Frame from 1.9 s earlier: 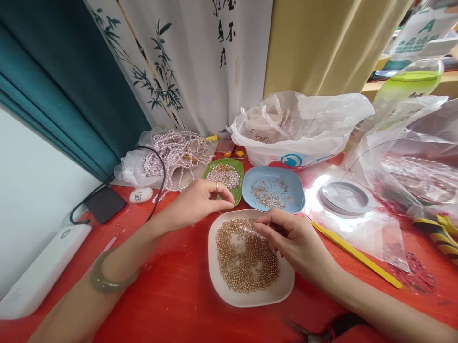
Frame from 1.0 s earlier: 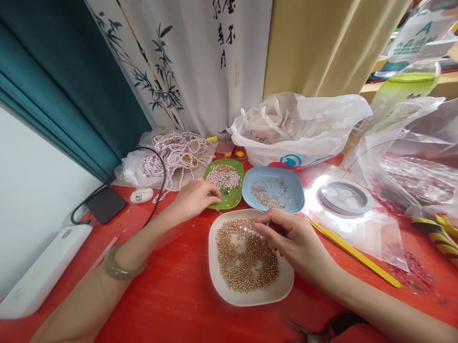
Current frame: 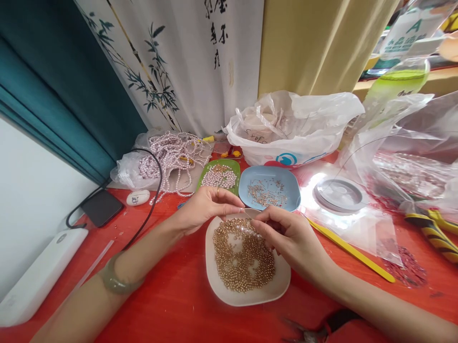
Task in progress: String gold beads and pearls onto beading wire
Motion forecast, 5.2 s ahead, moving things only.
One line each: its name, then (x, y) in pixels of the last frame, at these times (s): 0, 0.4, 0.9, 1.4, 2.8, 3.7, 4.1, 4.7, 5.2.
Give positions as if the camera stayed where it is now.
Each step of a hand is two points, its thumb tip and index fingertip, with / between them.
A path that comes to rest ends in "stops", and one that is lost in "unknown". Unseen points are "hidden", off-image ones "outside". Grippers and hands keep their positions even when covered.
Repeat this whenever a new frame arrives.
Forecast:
left hand: (224, 212)/(224, 209) (226, 218)/(228, 214) (228, 215)/(230, 216) (230, 215)/(233, 215) (226, 215)/(224, 212) (227, 217)/(226, 214) (227, 221)/(228, 215) (192, 192)/(194, 192) (203, 191)/(204, 191)
right hand: (235, 221)/(240, 234) (236, 223)/(238, 235) (234, 223)/(229, 224) (236, 223)/(231, 228) (237, 223)/(239, 232) stops

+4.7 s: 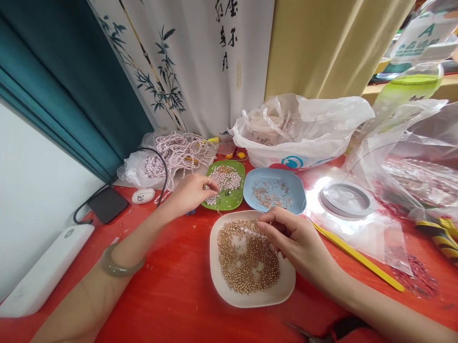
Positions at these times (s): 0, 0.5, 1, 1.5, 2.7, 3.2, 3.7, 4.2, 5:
small pink pearl: hidden (227, 191) (248, 210) (250, 213) hidden hidden hidden hidden hidden
left hand: (197, 192)/(199, 193) (208, 192)/(209, 193) (231, 211)/(229, 208) (233, 214)/(231, 212) (221, 197)/(222, 197) (215, 215)/(216, 217) (211, 234)/(215, 245) (210, 234)/(210, 242) (228, 226)/(229, 226)
right hand: (241, 223)/(242, 232) (241, 224)/(242, 234) (243, 223)/(244, 232) (242, 223)/(241, 232) (241, 222)/(240, 232) (241, 224)/(234, 225) (241, 223)/(236, 226) (242, 223)/(236, 226) (243, 223)/(237, 230)

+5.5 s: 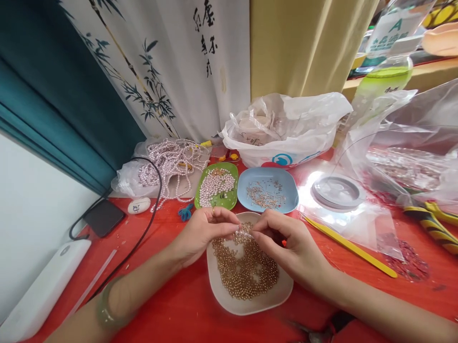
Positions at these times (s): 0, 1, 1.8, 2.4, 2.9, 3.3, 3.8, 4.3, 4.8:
small pink pearl: hidden hidden hidden hidden (234, 214) (236, 218) (237, 221) (240, 226) hidden
left hand: (220, 228)/(219, 224) (222, 235)/(225, 219) (190, 204)/(195, 206) (197, 199)/(200, 201) (216, 215)/(216, 213) (218, 220)/(219, 217) (218, 224)/(220, 220) (222, 227)/(221, 225) (222, 226)/(222, 226)
right hand: (239, 231)/(239, 243) (234, 230)/(230, 237) (234, 224)/(233, 232) (233, 225)/(232, 234) (234, 223)/(236, 235) (233, 224)/(234, 236) (234, 227)/(233, 238) (233, 230)/(229, 238) (230, 231)/(223, 228)

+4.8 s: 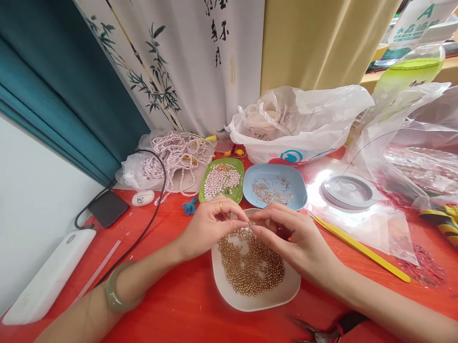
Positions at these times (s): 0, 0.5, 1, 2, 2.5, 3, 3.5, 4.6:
left hand: (229, 223)/(229, 223) (225, 215)/(226, 215) (220, 248)/(223, 251) (226, 223)/(223, 223) (227, 220)/(226, 221) (227, 223)/(227, 222) (229, 229)/(230, 223) (211, 199)/(210, 198)
right hand: (237, 229)/(230, 224) (241, 226)/(238, 234) (243, 219)/(243, 231) (244, 230)/(244, 242) (245, 232)/(244, 244) (244, 232)/(244, 243) (242, 229)/(241, 241) (241, 226)/(241, 237)

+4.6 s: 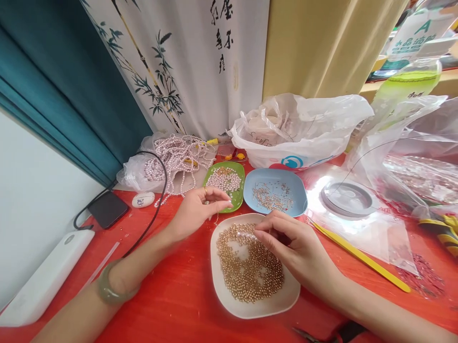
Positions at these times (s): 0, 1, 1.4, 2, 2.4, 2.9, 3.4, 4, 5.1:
small pink pearl: (230, 203) (242, 222) (245, 225) (247, 227) (246, 224) (245, 225) (246, 227) (247, 230) hidden
left hand: (211, 203)/(210, 202) (225, 223)/(224, 221) (226, 225)/(226, 224) (227, 226)/(228, 226) (226, 225)/(228, 223) (225, 225)/(226, 221) (226, 228)/(226, 225) (228, 230)/(229, 227) (230, 233)/(232, 233)
right hand: (241, 231)/(241, 242) (242, 233)/(241, 244) (242, 233)/(240, 244) (242, 233)/(240, 247) (242, 234)/(240, 246) (242, 233)/(241, 246) (242, 234)/(243, 247) (241, 236)/(240, 248) (236, 236)/(230, 233)

